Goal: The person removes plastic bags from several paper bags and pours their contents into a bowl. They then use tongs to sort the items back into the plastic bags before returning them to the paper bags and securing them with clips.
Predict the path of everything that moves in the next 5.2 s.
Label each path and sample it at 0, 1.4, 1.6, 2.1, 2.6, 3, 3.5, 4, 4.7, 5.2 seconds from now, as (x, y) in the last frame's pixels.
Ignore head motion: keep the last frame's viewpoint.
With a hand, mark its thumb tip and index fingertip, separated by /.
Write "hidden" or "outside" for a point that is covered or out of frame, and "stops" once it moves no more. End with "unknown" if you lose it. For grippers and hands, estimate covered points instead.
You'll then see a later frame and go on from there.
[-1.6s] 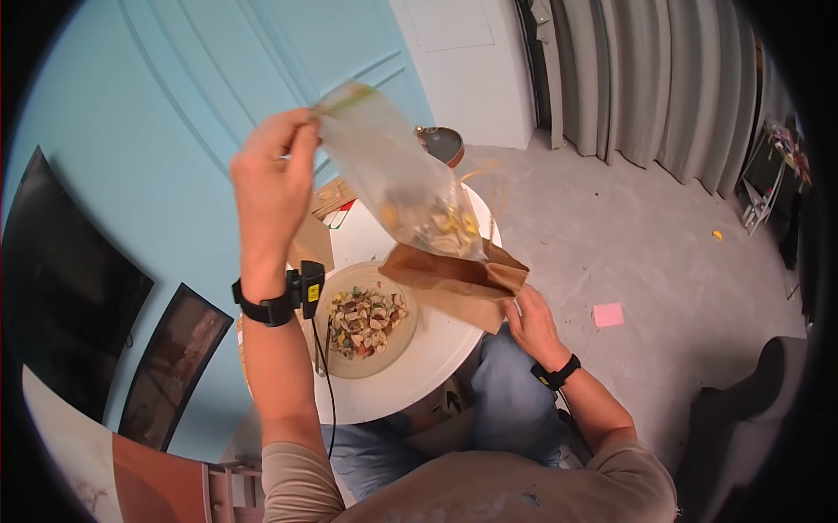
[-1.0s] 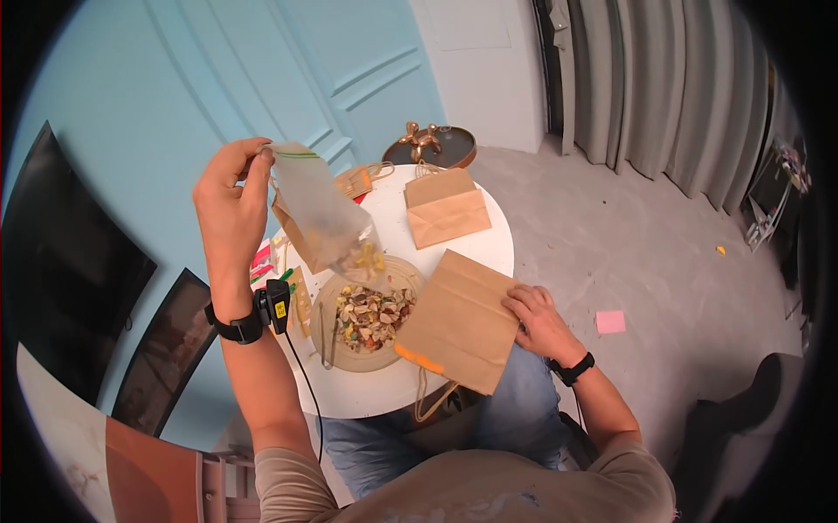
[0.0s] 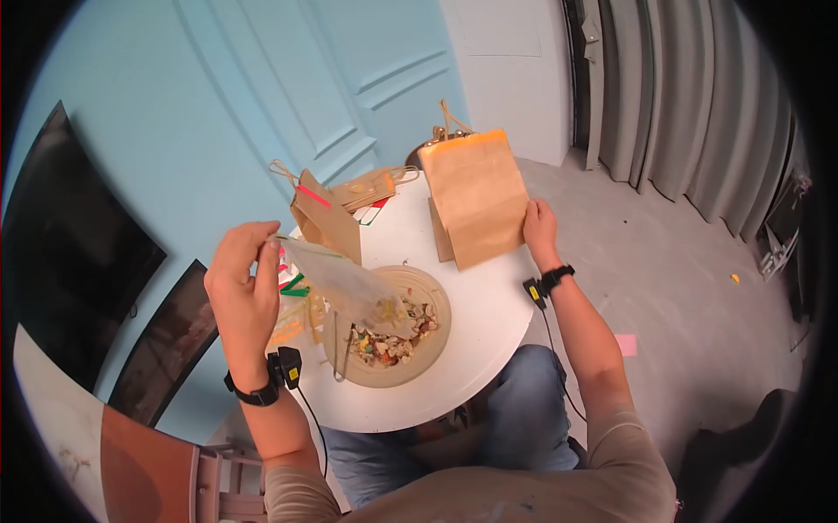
clear zip bag with green seal: (343, 288) (384, 412) (381, 423) (395, 423) (378, 386) (411, 310) (460, 262) (402, 276) (373, 301) (336, 289)
brown paper bag with orange strip: (477, 199) (445, 237) stops
left hand: (269, 242)/(270, 230) (396, 367)/(359, 378) (394, 378)/(370, 378) (387, 395)/(379, 392) (344, 334)/(330, 332) (347, 267)/(339, 278) (413, 328)/(401, 313) (404, 355)/(386, 331) (399, 388)/(372, 360) (396, 387)/(363, 357)
right hand: (530, 200)/(528, 202) (414, 363)/(402, 346) (415, 377)/(407, 373) (432, 400)/(420, 396) (487, 351)/(474, 293) (493, 305)/(455, 285) (520, 232)/(501, 234) (426, 222)/(425, 225) (333, 254)/(356, 244) (293, 226)/(322, 216)

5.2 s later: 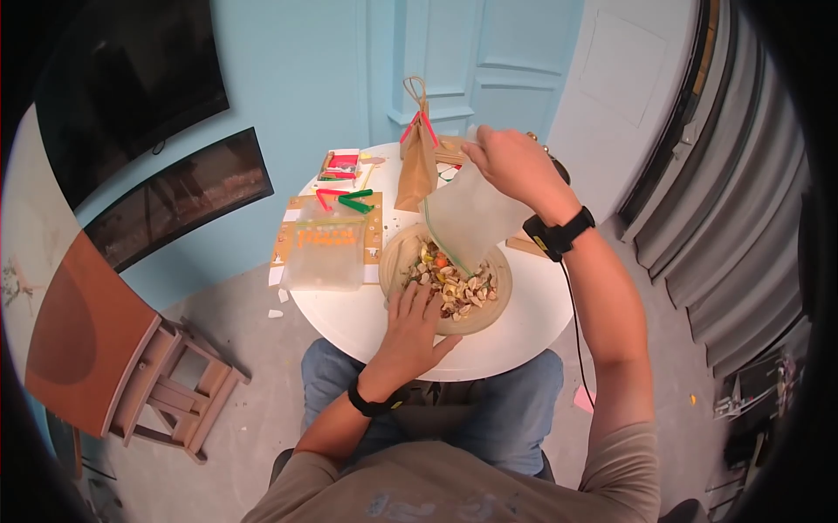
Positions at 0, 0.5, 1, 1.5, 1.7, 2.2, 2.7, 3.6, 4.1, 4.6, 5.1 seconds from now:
clear zip bag with green seal: (471, 220) (494, 238) (495, 258) (452, 307) (456, 298) (360, 242) (336, 244) (326, 245) stops
left hand: (456, 336)/(437, 295) (440, 279)/(444, 281) (414, 271)/(417, 278) (386, 247)/(399, 243) (393, 255)/(402, 256) (325, 216)/(319, 232) (332, 243)/(317, 216) (362, 297)/(347, 280) (358, 299)/(341, 279) stops
right hand: (467, 143)/(491, 152) (552, 201)/(544, 214) (563, 243)/(558, 252) (485, 319)/(473, 309) (489, 294)/(481, 302) (521, 305)/(510, 298) (520, 317)/(511, 312) (516, 272)/(511, 261) (598, 429)/(441, 475) (410, 203)/(403, 208) (435, 144)/(440, 139)

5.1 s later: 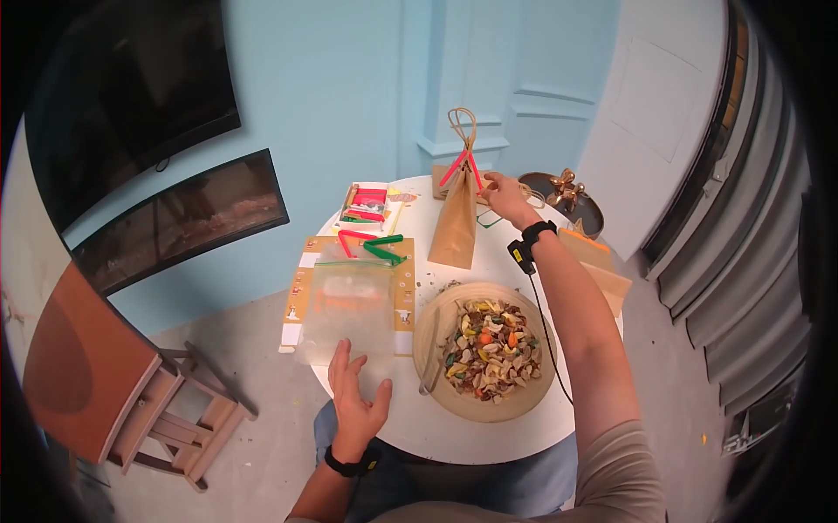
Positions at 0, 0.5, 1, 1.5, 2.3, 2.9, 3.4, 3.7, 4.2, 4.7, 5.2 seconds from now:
brown paper bag with sticker: (456, 220) (456, 220) (456, 220) (464, 191) (477, 196) (634, 365) (635, 404) (625, 392) (646, 402) (652, 410) (655, 400)
red sealing clip: (465, 166) (522, 138) (393, 240) (385, 248) stops
left hand: (384, 383)/(365, 361) (382, 382)/(364, 361) (385, 383)/(366, 362) (385, 383)/(366, 361) (386, 382)/(370, 364) (515, 417)/(521, 380) (683, 373)/(683, 369) (620, 380)/(624, 378) (629, 404)/(639, 410) (611, 418)/(614, 413) (742, 310)/(740, 300)
right hand: (479, 188)/(484, 181) (508, 153)/(505, 158) (405, 261)/(412, 256) (419, 224)/(425, 221) (511, 175)/(513, 169) (688, 338)/(693, 325) (672, 425)/(678, 420) (664, 437)/(671, 428) (659, 451)/(664, 444) (663, 453)/(668, 445) (684, 416)/(691, 404)

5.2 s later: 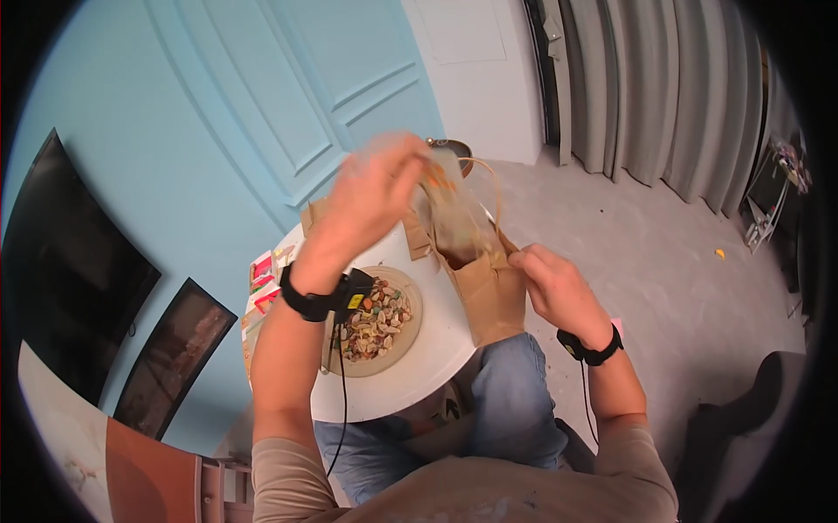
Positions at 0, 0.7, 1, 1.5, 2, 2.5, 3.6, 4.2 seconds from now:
brown paper bag with sticker: (482, 281) (471, 255) (466, 270) (456, 293) (434, 196) (435, 216) (406, 218) (406, 218)
zip bag with orange pattern: (448, 209) (270, 278) (275, 271) (259, 290) (250, 304) (276, 299) (323, 395) (338, 395)
left hand: (415, 160)/(418, 153) (217, 217)/(225, 205) (199, 247)/(207, 234) (196, 254)/(202, 247) (208, 263)/(213, 256) (231, 289)/(231, 277) (310, 317)/(313, 348) (304, 384)/(291, 374)
right hand: (530, 276)/(515, 262) (493, 308)/(508, 275) (508, 311)/(506, 288) (512, 306)/(501, 290) (486, 208)/(486, 204) (471, 215)/(480, 210) (334, 365)/(314, 341) (385, 370)/(369, 371)

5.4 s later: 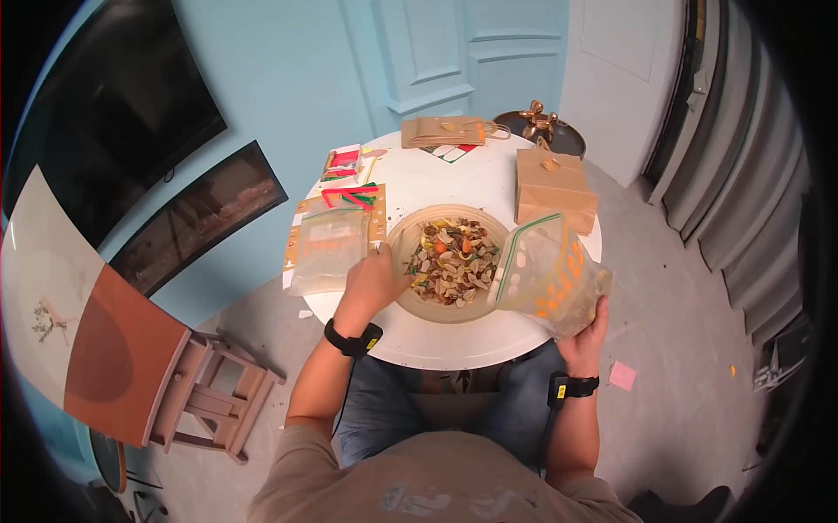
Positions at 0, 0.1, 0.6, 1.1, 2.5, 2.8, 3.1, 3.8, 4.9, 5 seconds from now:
zip bag with orange pattern: (553, 275) (551, 269) (534, 238) (528, 229) (458, 211) (459, 200) (469, 192) (463, 226) (468, 267) (456, 261)
left hand: (410, 273)/(387, 260) (405, 276)/(386, 263) (418, 266)/(404, 250) (454, 290)/(453, 259) (453, 321)/(423, 284) (457, 326)/(427, 285) (457, 326)/(429, 286) (434, 292)/(411, 262) (394, 247)/(403, 262) (379, 244)/(390, 260)
right hand: (604, 296)/(578, 273) (601, 288)/(576, 268) (578, 233)/(562, 225) (568, 221)/(552, 213) (443, 165)/(469, 169) (436, 154)/(463, 151) (449, 140)/(479, 141) (517, 179)/(508, 183) (535, 249)/(521, 253) (512, 282)/(505, 286)

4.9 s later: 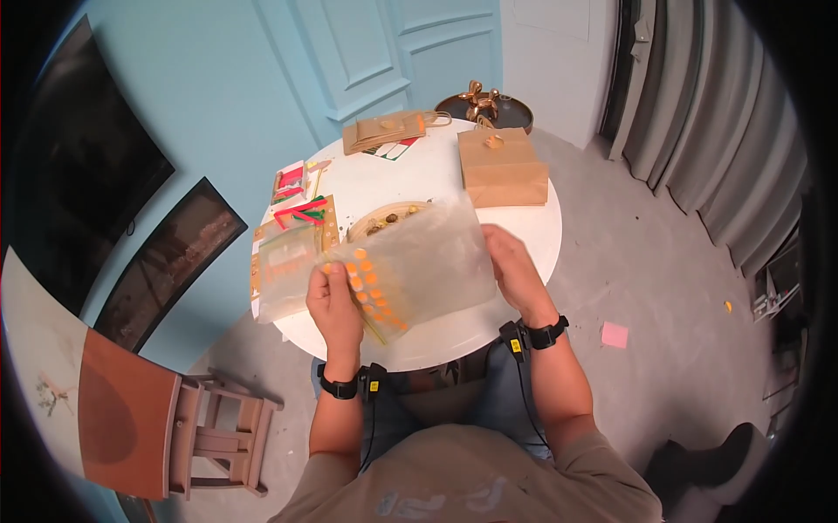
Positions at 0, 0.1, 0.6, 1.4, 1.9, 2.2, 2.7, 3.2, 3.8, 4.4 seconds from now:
zip bag with orange pattern: (412, 265) (400, 262) (372, 268) (377, 328) (390, 393) (379, 355) (318, 296) (288, 272) (287, 273) (298, 276)
left hand: (336, 260)/(348, 273) (320, 261)/(334, 274) (284, 263)/(301, 274) (325, 297)/(331, 302) (383, 392)/(369, 370) (318, 361)/(306, 344) (295, 312)/(300, 317) (260, 273)/(248, 272) (319, 284)/(297, 261) (351, 315)/(340, 328)
right hand: (479, 234)/(467, 240) (462, 271)/(457, 276) (474, 284)/(465, 290) (444, 309)/(437, 290) (425, 380)/(426, 366) (432, 343)/(442, 338) (434, 328)/(437, 325) (442, 333)/(443, 331) (444, 334)/(444, 332) (535, 282)/(528, 286)

